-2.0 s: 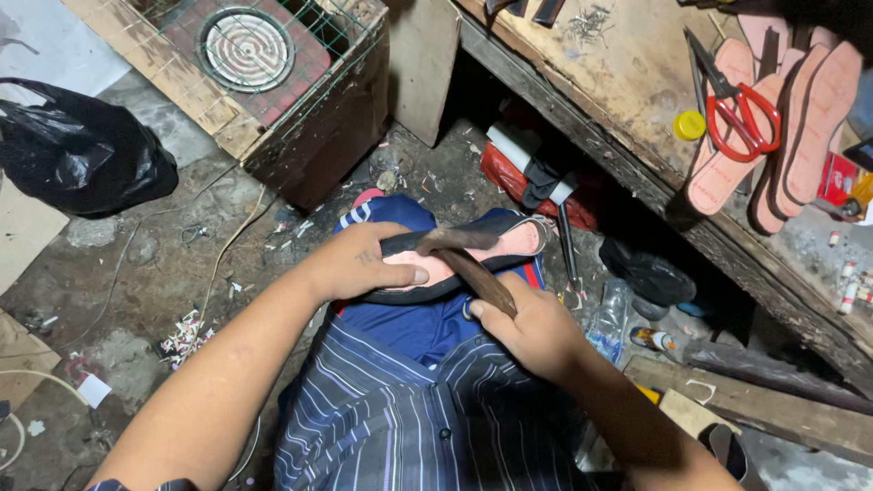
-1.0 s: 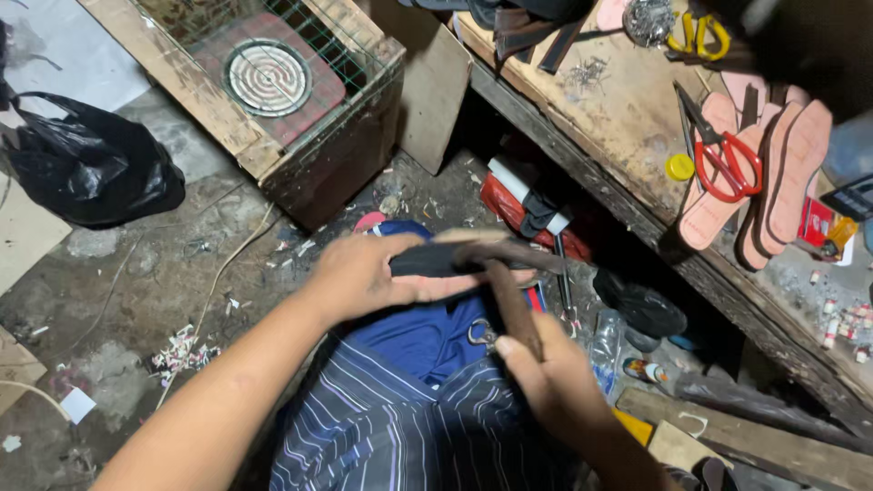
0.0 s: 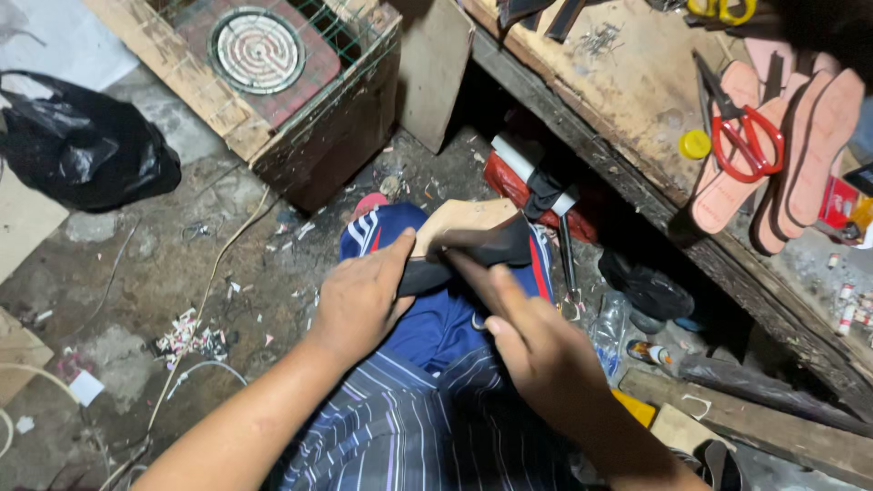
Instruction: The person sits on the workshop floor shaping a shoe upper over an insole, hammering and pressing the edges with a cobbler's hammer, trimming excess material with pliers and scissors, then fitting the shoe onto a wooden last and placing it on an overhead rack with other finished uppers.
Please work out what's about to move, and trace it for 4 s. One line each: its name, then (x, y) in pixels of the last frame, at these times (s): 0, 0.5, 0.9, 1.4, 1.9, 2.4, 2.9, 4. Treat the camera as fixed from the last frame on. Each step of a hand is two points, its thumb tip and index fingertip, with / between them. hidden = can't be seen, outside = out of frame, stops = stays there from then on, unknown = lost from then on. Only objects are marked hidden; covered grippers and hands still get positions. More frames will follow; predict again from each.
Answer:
black shoe on wooden last: (454, 245) (425, 222) (432, 249) (420, 289) (432, 293) (413, 293) (426, 284) (440, 308)
wooden-handled cobbler's hammer: (477, 277) (668, 160) (700, 154) stops
grey-handled pincer pliers: (481, 322) (481, 322) (481, 322) (504, 335) (512, 377) stops
left hand: (411, 304)/(408, 232) (396, 267)/(382, 222) (398, 292)/(409, 259) (386, 237)/(449, 254) (412, 245)/(456, 260) (394, 269)/(429, 263) (411, 273)/(425, 244) (423, 294)/(465, 298)
right hand: (495, 328)/(505, 266) (662, 217)/(676, 172) (605, 188)/(624, 154) (506, 333)/(513, 300) (475, 303)/(493, 213) (396, 256)/(388, 205) (464, 217)/(433, 203) (490, 235)/(459, 234)

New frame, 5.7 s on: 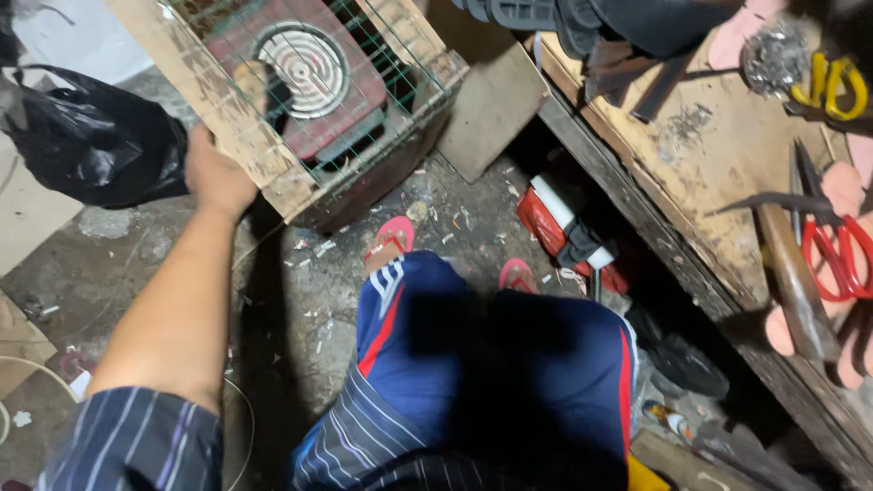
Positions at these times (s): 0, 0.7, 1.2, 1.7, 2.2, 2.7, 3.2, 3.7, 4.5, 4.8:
black shoe on wooden last: (259, 98) (269, 90) (267, 89) (257, 86) (266, 278) (364, 272) (395, 285) (417, 308) (395, 303) (415, 325)
grey-handled pincer pliers: hidden hidden hidden hidden (559, 452) (565, 419) (431, 422) (463, 451) (626, 242) (652, 190)
left hand: (271, 143)/(228, 122) (206, 102)/(238, 100) (200, 101)/(231, 93) (230, 105)/(229, 100) (209, 258)/(256, 237) (311, 197)/(369, 227) (399, 209)/(413, 233) (432, 230)/(421, 257) (382, 216)/(395, 235) (421, 251)/(435, 263)

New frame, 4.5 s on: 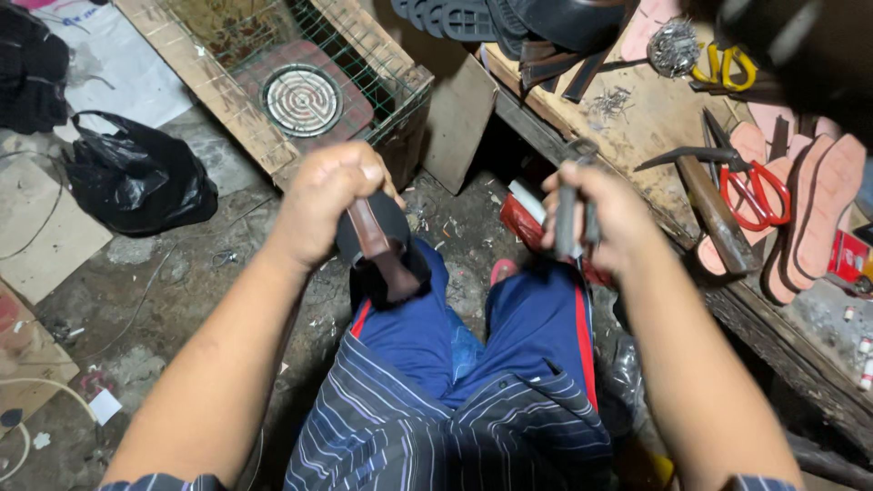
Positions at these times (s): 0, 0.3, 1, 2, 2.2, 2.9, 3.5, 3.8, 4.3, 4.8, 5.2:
black shoe on wooden last: (381, 248) (396, 258) (435, 264) (399, 266) (395, 261) (404, 274) (386, 272) (387, 273) (373, 272) (371, 278) (447, 280)
grey-handled pincer pliers: (574, 202) (597, 164) (531, 324) (442, 330) (436, 334) (442, 336) (406, 329) (403, 329) (387, 326) (386, 329) (422, 332)
left hand: (365, 175)/(377, 192) (395, 192)/(409, 208) (432, 208)/(431, 232) (393, 286)/(399, 225) (389, 278)/(397, 218) (396, 294)/(415, 247) (375, 290)/(383, 249) (376, 290)/(381, 250) (360, 288)/(360, 249) (352, 296)/(352, 256) (401, 297)/(409, 264)
right hand: (567, 174)/(550, 191) (594, 144)/(582, 152) (485, 345)/(481, 304) (421, 331)/(436, 313) (411, 342)/(408, 324) (439, 332)/(442, 301) (415, 324)/(421, 292) (406, 323)/(420, 303) (383, 325)/(400, 305) (374, 342)/(393, 319) (444, 347)/(453, 326)

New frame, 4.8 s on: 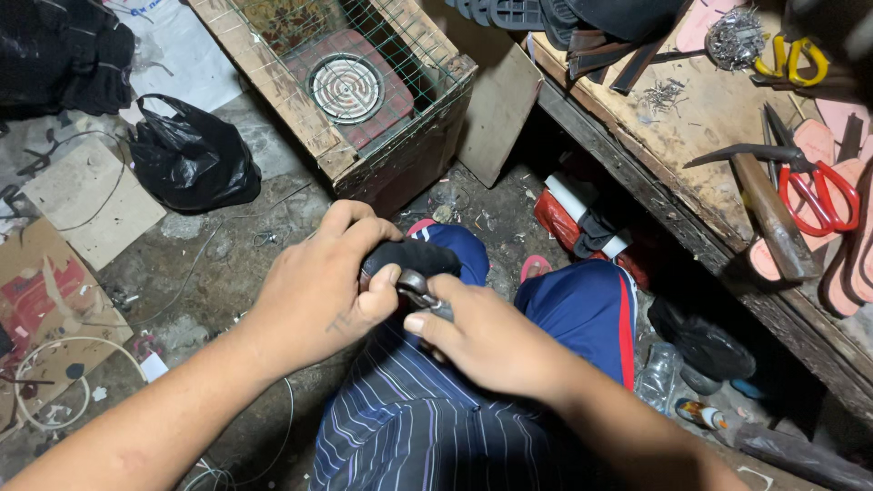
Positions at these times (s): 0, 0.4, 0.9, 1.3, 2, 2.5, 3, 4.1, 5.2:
black shoe on wooden last: (409, 261) (482, 269) (497, 269) (503, 268) (513, 294) (521, 292) (527, 279) (532, 284) (489, 325)
wooden-handled cobbler's hammer: (768, 210) (768, 210) (768, 210) (768, 210) (768, 210) (760, 199) (566, 300) (568, 278) (745, 218)
grey-handled pincer pliers: (431, 303) (465, 310) (483, 308) (488, 307) (561, 378) (554, 360) (554, 360) (554, 360) (682, 368)
left hand: (390, 278)/(391, 239) (436, 283)/(445, 251) (444, 292)/(447, 254) (448, 291)/(451, 252) (458, 279)/(467, 263) (474, 280)/(469, 264) (484, 310)/(480, 249) (489, 312)/(488, 255) (497, 274)/(511, 234)
right hand: (408, 324)/(427, 304) (474, 336)/(484, 316) (476, 332)/(487, 314) (471, 330)/(486, 317) (543, 409)/(546, 358) (732, 235)/(783, 213) (569, 348)/(564, 331) (565, 309)/(579, 294) (625, 385)/(644, 347)

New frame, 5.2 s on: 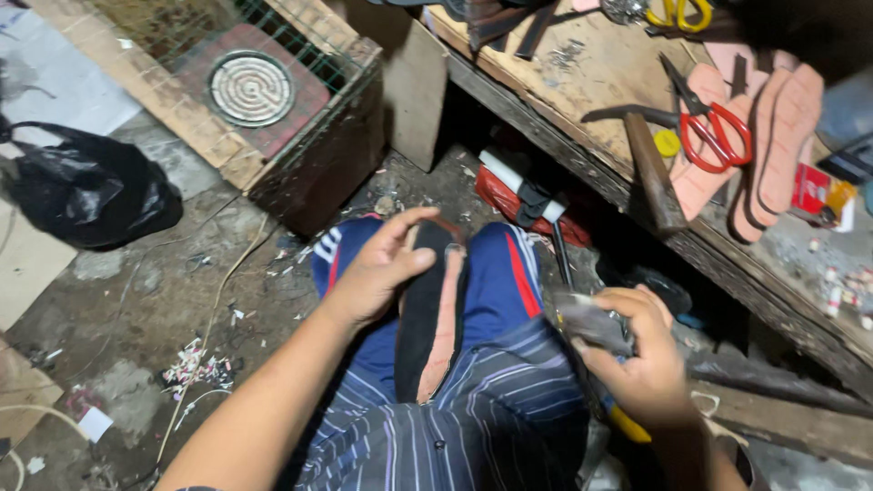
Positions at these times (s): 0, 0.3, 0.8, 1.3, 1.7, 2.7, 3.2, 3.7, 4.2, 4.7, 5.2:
black shoe on wooden last: (431, 311) (461, 326) (464, 335) (461, 333) (457, 338) (469, 325) (467, 324) (432, 331) (449, 313) (426, 270) (432, 266)
wooden-handled cobbler's hammer: (649, 164) (649, 164) (649, 164) (649, 164) (649, 164) (649, 164) (649, 164) (649, 164) (650, 164) (665, 217) (577, 278)
grey-handled pincer pliers: (589, 325) (584, 322) (537, 293) (532, 290) (528, 300) (501, 352) (520, 347) (475, 347) (542, 384) stops
left hand: (430, 259)/(440, 216) (494, 278)/(500, 239) (505, 283)/(508, 239) (511, 281)/(518, 249) (510, 284)/(516, 256) (480, 337)/(479, 291) (471, 336)/(470, 287) (442, 311)/(436, 272) (479, 322)/(486, 254) (495, 282)/(514, 245) (504, 282)/(518, 245)
right hand: (567, 344)/(579, 305) (562, 345)/(558, 319) (541, 310)/(541, 298) (538, 310)/(541, 300) (524, 316)/(534, 310) (504, 370)/(516, 353) (505, 377)/(496, 357) (484, 367)/(496, 334) (613, 233)/(650, 200) (623, 258)/(653, 232) (540, 286)/(560, 264)

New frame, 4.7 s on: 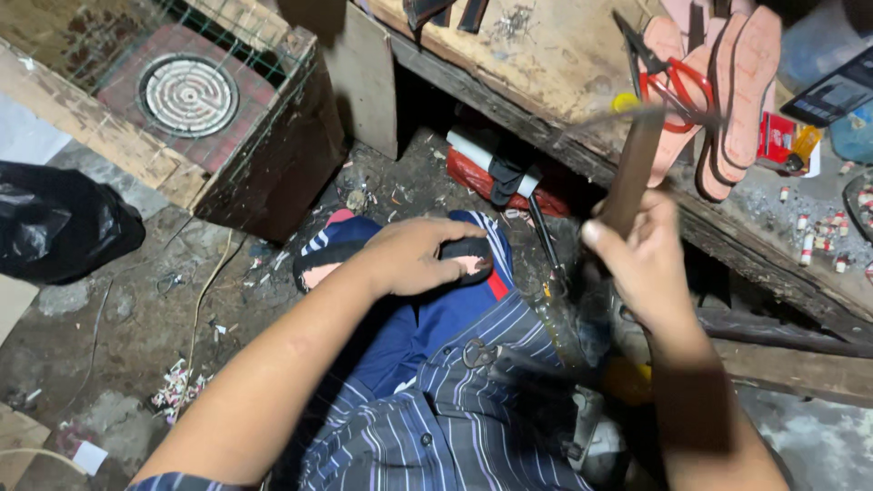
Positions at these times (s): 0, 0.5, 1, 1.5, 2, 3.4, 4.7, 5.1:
black shoe on wooden last: (396, 266) (400, 262) (423, 298) (381, 319) (352, 319) (378, 346) (349, 291) (334, 253)
wooden-handled cobbler's hammer: (630, 184) (549, 257) (586, 124) (610, 125) stops
red-handled scissors: (664, 78) (664, 78) (664, 78) (645, 58) (644, 53) (467, 322) (399, 314) (360, 335)
left hand: (467, 270)/(484, 230) (476, 269)/(487, 229) (477, 275)/(494, 243) (384, 223)/(404, 222) (334, 218)/(351, 226) (352, 182)/(385, 207) (256, 162)/(304, 171) (221, 188)/(257, 176)
right hand: (594, 230)/(622, 199) (514, 268)/(533, 242) (582, 148)/(598, 115) (628, 87)/(641, 79) (653, 69)/(677, 54) (535, 290)/(469, 375) (410, 364)/(424, 305) (382, 372)/(370, 336)

